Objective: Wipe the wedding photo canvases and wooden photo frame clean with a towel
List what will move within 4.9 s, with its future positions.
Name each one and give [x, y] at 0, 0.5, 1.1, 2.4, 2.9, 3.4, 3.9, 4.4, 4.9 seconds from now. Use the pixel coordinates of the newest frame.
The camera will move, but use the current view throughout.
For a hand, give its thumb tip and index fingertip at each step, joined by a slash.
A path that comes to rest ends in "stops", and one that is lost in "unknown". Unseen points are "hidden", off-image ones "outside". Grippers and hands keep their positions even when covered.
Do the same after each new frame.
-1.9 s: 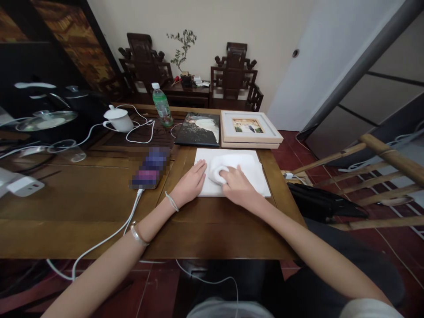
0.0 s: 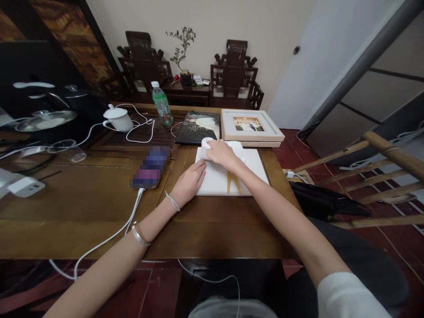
white towel: [217, 148] [256, 155] [257, 170] [249, 152] [262, 179] [250, 159] [252, 159] [258, 178] [239, 162]
right hand: [212, 152]/[208, 152] [261, 158]/[257, 159] [267, 176]/[267, 176] [254, 156]/[251, 157] [269, 194]/[266, 195] [258, 163]/[256, 163] [257, 169]/[255, 170] [266, 182]/[264, 184] [230, 179]/[219, 175]

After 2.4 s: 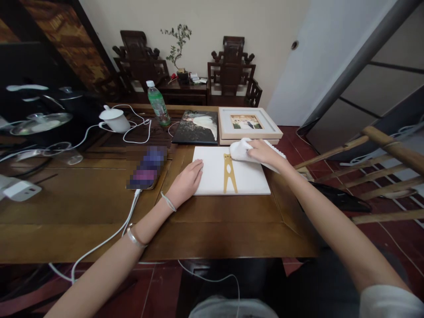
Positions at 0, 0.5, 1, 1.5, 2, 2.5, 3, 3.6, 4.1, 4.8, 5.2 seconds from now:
white towel: [246, 150] [260, 177] [248, 157] [250, 157] [256, 177] [236, 160] [233, 176] [229, 167] [227, 162] [222, 180] [218, 148]
right hand: [252, 153]/[248, 155] [267, 192]/[264, 193] [256, 161]/[254, 161] [255, 167]/[253, 168] [264, 180]/[262, 182] [228, 178]/[217, 174] [231, 194]/[222, 196] [226, 187]/[216, 186] [227, 175]/[221, 176] [222, 198]/[219, 203] [211, 157]/[208, 158]

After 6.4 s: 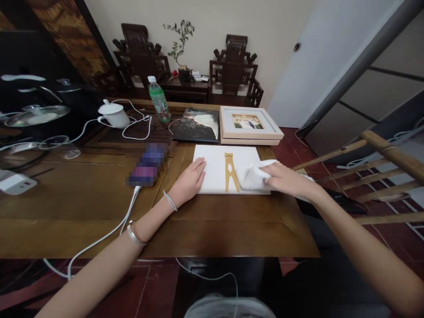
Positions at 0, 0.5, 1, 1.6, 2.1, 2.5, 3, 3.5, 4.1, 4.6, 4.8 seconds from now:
white towel: [260, 176] [253, 159] [255, 171] [234, 179] [228, 149] [223, 177] [220, 147] [250, 149] [255, 167] [232, 170] [233, 181]
left hand: [205, 172]/[208, 164] [205, 173]/[209, 164] [205, 173]/[208, 164] [204, 172]/[209, 162] [205, 172]/[208, 162] [197, 158]/[201, 153] [205, 172]/[209, 162] stops
right hand: [268, 181]/[267, 183] [255, 168]/[252, 171] [264, 178]/[263, 180] [222, 208]/[209, 204] [222, 163]/[214, 162] [214, 203]/[208, 207] [211, 156]/[209, 157] [252, 150]/[249, 149] [261, 178]/[260, 181] [230, 197]/[211, 191] [232, 211]/[213, 205]

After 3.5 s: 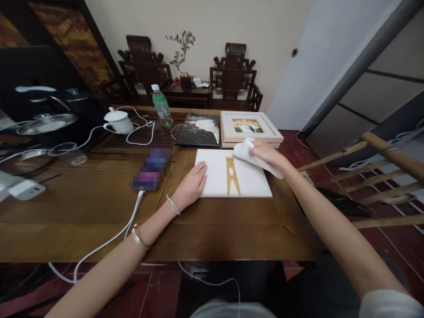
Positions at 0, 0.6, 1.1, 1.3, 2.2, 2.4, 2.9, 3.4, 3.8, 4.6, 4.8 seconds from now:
white towel: [250, 153] [255, 170] [232, 173] [234, 184] [232, 175] [228, 157] [227, 178] [215, 152] [254, 157] [252, 152] [255, 162]
left hand: [207, 176]/[210, 167] [207, 176]/[210, 167] [206, 177]/[211, 167] [205, 176]/[209, 167] [205, 177]/[211, 167] [204, 170]/[208, 162] [205, 168]/[208, 162] [208, 177]/[211, 167] stops
right hand: [252, 153]/[249, 153] [262, 181]/[260, 184] [232, 200]/[213, 195] [234, 214]/[214, 208] [229, 200]/[214, 196] [220, 178]/[211, 170] [227, 202]/[216, 201] [212, 158]/[203, 155] [263, 161]/[250, 159] [259, 163]/[252, 164] [264, 178]/[253, 179]

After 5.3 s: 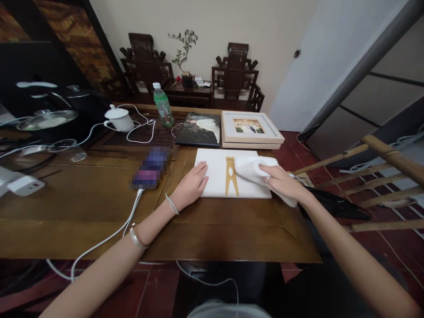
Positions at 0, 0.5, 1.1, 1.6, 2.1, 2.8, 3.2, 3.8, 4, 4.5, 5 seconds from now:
white towel: [258, 171] [238, 176] [231, 156] [237, 181] [263, 179] [216, 152] [231, 159] [256, 171] [233, 156] [243, 183] [228, 154]
left hand: [208, 177]/[210, 168] [206, 176]/[211, 167] [205, 172]/[208, 162] [207, 174]/[209, 165] [208, 178]/[209, 167] [208, 177]/[211, 167] [208, 178]/[210, 168] [208, 178]/[210, 168] [204, 169]/[207, 161] [208, 175]/[209, 165] [209, 178]/[210, 166]
right hand: [268, 178]/[256, 175] [236, 202]/[220, 197] [225, 175]/[213, 169] [251, 200]/[235, 204] [267, 204]/[253, 201] [216, 160]/[207, 160] unknown

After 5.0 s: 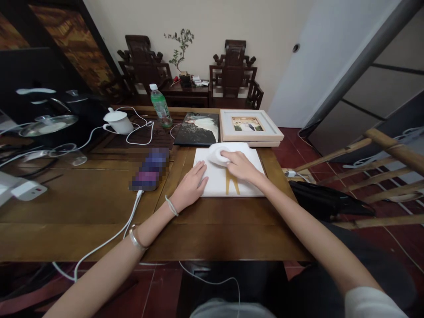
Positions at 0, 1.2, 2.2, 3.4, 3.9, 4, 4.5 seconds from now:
white towel: [227, 153] [254, 161] [269, 171] [322, 171] [314, 168] [300, 181] [325, 165]
white wedding photo canvas with gold stand: [231, 174] [231, 174] [230, 172] [270, 142] [260, 155] [253, 164] [238, 174]
left hand: [208, 178]/[210, 166] [208, 178]/[210, 167] [208, 177]/[201, 161] [215, 178]/[218, 173] [213, 175]/[219, 171] [212, 175]/[218, 170] [190, 187]/[200, 176]
right hand: [231, 163]/[221, 163] [256, 171]/[247, 170] [271, 190]/[270, 190] [272, 167]/[280, 160] [286, 156]/[298, 147] [289, 155]/[293, 147] [317, 167]/[314, 167]

